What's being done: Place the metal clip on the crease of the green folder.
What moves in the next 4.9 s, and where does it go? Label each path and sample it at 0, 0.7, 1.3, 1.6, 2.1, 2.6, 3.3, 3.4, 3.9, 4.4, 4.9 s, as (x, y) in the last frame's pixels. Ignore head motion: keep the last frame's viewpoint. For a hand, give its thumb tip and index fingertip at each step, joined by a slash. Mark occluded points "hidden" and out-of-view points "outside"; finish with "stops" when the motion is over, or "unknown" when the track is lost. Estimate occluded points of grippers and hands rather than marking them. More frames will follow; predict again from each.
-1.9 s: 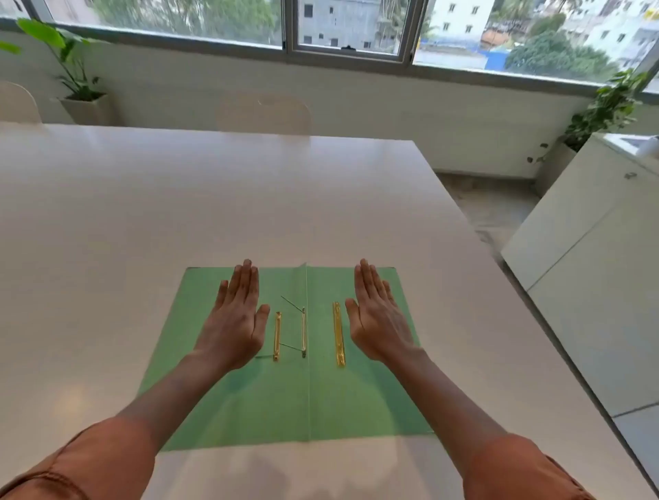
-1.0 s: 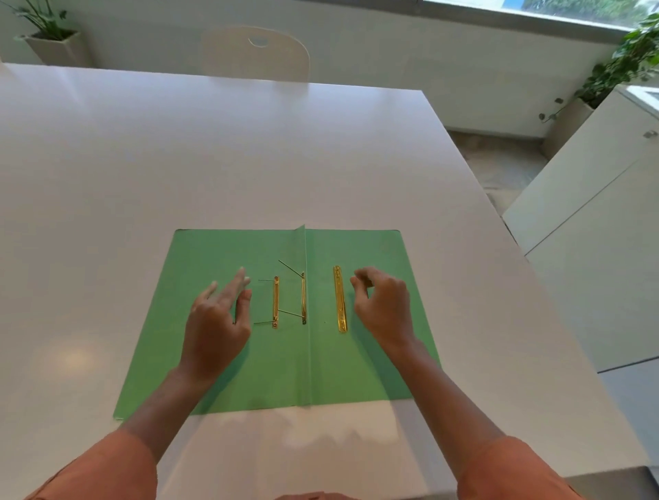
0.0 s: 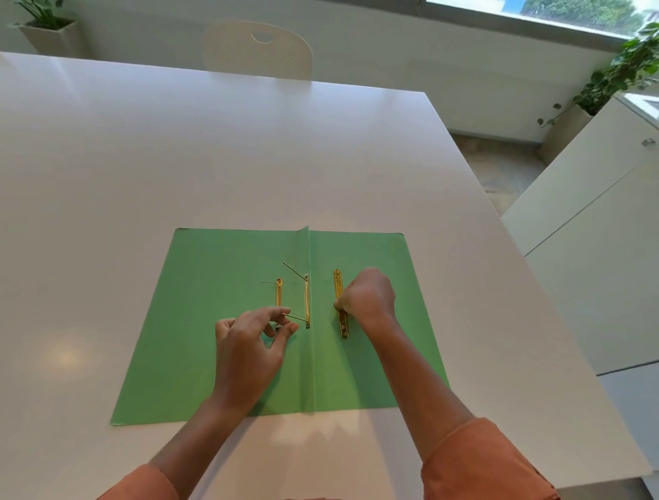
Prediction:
gold metal clip bar: (341, 303) (340, 301) (340, 300) (340, 298) (339, 293) (297, 288) (303, 292) stops
left hand: (296, 330)/(287, 311) (296, 331)/(288, 313) (301, 328)/(296, 315) (306, 325)/(304, 316) (306, 322)/(298, 313) (309, 324)/(307, 314) (304, 321)/(306, 314) (304, 321)/(305, 313) (304, 323)/(304, 314) (306, 323)/(307, 313) (303, 318)/(305, 312)
right hand: (342, 304)/(349, 301) (333, 313)/(330, 264) (332, 312)/(326, 266) (334, 308)/(323, 262) (335, 301)/(339, 287) (296, 285)/(300, 276) (299, 289)/(304, 279) (298, 289)/(302, 280) (301, 287)/(305, 280) stops

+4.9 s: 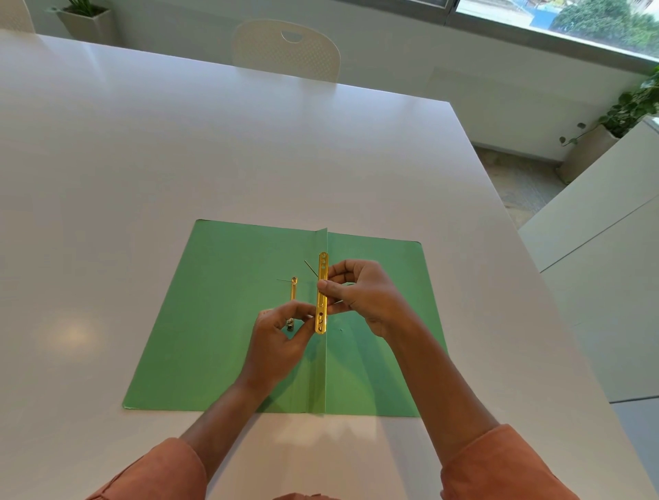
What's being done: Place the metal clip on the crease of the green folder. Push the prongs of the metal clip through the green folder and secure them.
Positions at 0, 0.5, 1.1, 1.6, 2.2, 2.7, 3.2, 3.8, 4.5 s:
gold metal clip bar: (322, 293) (325, 293) (323, 295) (321, 292) (319, 296) (319, 296) (321, 299) (323, 303) (323, 307)
left hand: (317, 319)/(319, 314) (316, 318)/(319, 313) (301, 280)/(297, 260) (315, 271)/(307, 251) (315, 277)/(322, 267) (316, 278)/(322, 269) (315, 279)/(315, 263) (317, 320)/(319, 284) (326, 337)/(319, 281)
right hand: (320, 287)/(324, 283) (324, 287)/(328, 283) (319, 288)/(324, 282) (318, 284)/(324, 280) (316, 289)/(321, 287) (318, 287)/(323, 286) (318, 290)/(324, 290) (315, 291)/(329, 299) (317, 296)/(331, 300)

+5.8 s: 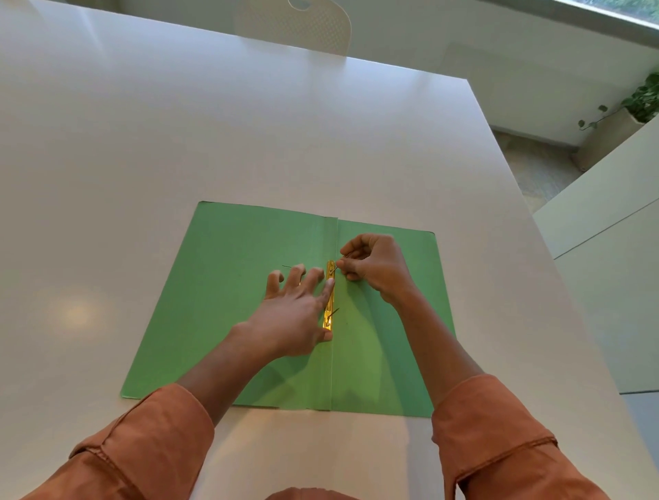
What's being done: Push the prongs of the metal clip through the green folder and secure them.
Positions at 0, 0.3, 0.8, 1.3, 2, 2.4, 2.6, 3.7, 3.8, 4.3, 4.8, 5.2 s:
left hand: (333, 328)/(332, 270) (333, 329)/(333, 271) (333, 330)/(333, 272) (332, 331)/(333, 272) (332, 330)/(334, 273) (331, 331)/(333, 273) (331, 330)/(333, 273) (330, 329)/(332, 273) (330, 329)/(332, 273) (331, 330)/(334, 274) (331, 330)/(337, 285) (332, 330)/(335, 276)
right hand: (341, 266)/(348, 258) (335, 268)/(339, 255) (339, 263)/(335, 254) (337, 269)/(339, 252) (342, 262)/(336, 251) (343, 263)/(344, 248) (343, 262)/(344, 244) (329, 262)/(350, 238) (328, 261)/(347, 243) (331, 263)/(343, 253) (328, 324)/(327, 308) (342, 319)/(342, 317)

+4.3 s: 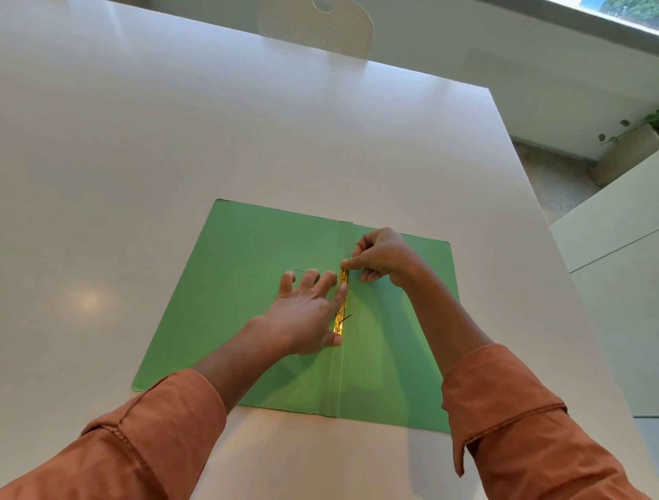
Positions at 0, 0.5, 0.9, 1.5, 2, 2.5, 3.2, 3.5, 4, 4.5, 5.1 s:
left hand: (341, 336)/(347, 279) (341, 336)/(349, 290) (342, 336)/(347, 281) (336, 333)/(347, 280) (336, 333)/(346, 279) (336, 329)/(349, 282) (332, 328)/(347, 280) (331, 328)/(347, 280) (335, 331)/(347, 276) (218, 346)/(157, 318) (201, 320)/(171, 321)
right hand: (344, 268)/(357, 259) (340, 330)/(339, 313) (353, 325)/(353, 323) (345, 339)/(344, 346) (340, 339)/(340, 355) (336, 340)/(330, 350) (339, 350)/(336, 354) (345, 350)/(342, 353) (336, 343)/(345, 342) (337, 333)/(343, 330) (337, 335)/(342, 333)

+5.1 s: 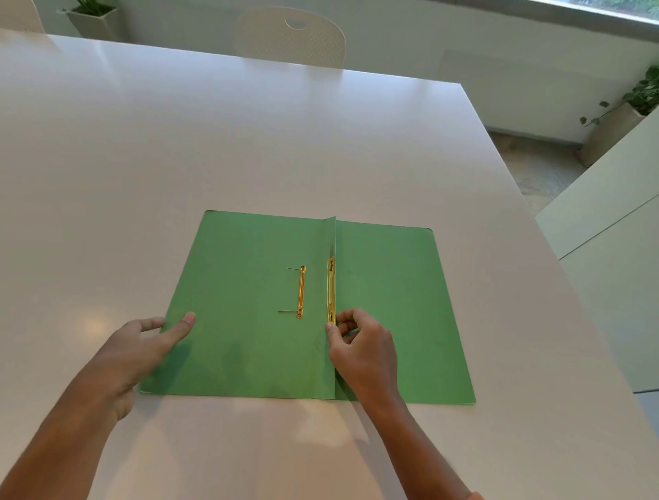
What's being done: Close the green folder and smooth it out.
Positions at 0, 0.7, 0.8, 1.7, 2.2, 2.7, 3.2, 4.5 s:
green folder: (324, 303) (324, 304) (323, 303) (364, 295) (389, 308) (388, 305) (311, 235) (238, 190)
left hand: (197, 319)/(170, 325) (188, 309)/(166, 337) (184, 309)/(168, 334) (348, 300)/(355, 284) (368, 333)/(325, 293) (358, 318)/(340, 301) (268, 259)/(258, 232) (205, 205)/(180, 183)
right hand: (328, 323)/(333, 321) (330, 323)/(334, 322) (330, 323)/(334, 322) (420, 288)/(392, 300) (454, 323)/(471, 307) (438, 340)/(456, 319) (379, 291)/(394, 269) (275, 226)/(291, 218)

